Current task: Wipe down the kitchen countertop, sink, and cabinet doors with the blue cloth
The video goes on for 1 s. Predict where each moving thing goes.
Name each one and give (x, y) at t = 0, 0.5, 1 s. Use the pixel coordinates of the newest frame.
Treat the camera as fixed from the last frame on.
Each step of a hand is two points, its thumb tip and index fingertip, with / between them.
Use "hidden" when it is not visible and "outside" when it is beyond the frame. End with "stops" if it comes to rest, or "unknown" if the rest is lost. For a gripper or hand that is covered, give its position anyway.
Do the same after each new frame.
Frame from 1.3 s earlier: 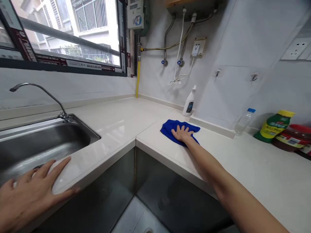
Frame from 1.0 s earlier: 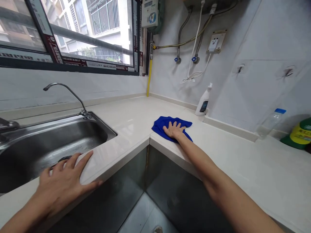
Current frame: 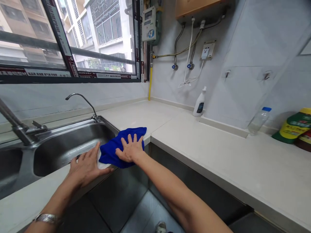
blue cloth: (122, 147) (129, 141) (148, 129)
right hand: (115, 150)/(123, 138) (125, 140)/(129, 132) (146, 127)/(151, 123)

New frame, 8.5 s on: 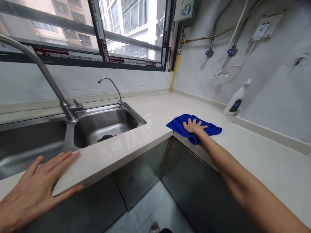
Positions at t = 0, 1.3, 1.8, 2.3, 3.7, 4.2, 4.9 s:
blue cloth: (192, 128) (122, 156) (106, 157) (106, 157) hidden hidden (29, 198)
left hand: (77, 182)/(79, 154) (100, 157)/(106, 143) (140, 154)/(136, 138) (140, 152)/(137, 137) unknown

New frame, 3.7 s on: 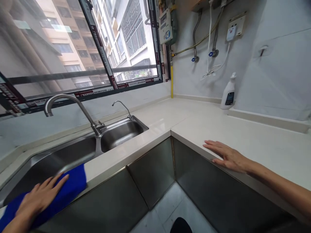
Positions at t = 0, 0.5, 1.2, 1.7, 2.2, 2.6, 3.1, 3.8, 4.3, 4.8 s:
blue cloth: hidden hidden (85, 179) (126, 151) (147, 137) (156, 128) (184, 125) (207, 132) (233, 150) (270, 150)
right hand: (211, 160)/(203, 147) (212, 159)/(203, 146) (212, 159)/(202, 146) (213, 158)/(202, 145) (215, 158)/(203, 144) (214, 157)/(202, 142) (213, 156)/(203, 142) (233, 128)/(227, 129) (255, 139)/(254, 139) outside

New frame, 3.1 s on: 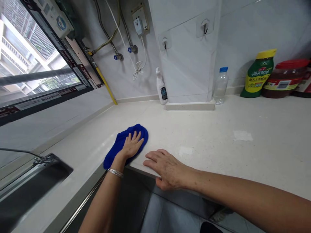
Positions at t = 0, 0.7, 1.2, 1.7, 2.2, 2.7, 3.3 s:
blue cloth: (126, 146) (145, 150) (174, 160) (200, 143) (209, 145) (262, 134) (200, 119)
left hand: (140, 141)/(141, 134) (162, 151)/(159, 140) (201, 175)/(200, 157) (190, 179)/(191, 161) (149, 148)/(147, 141) (150, 152)/(149, 140) (153, 152)/(150, 141)
right hand: (158, 181)/(143, 167) (165, 138)/(161, 141) (188, 138)/(187, 136) (225, 124)/(222, 122) (202, 151)/(196, 136) (239, 131)/(241, 121) (186, 120)/(189, 113)

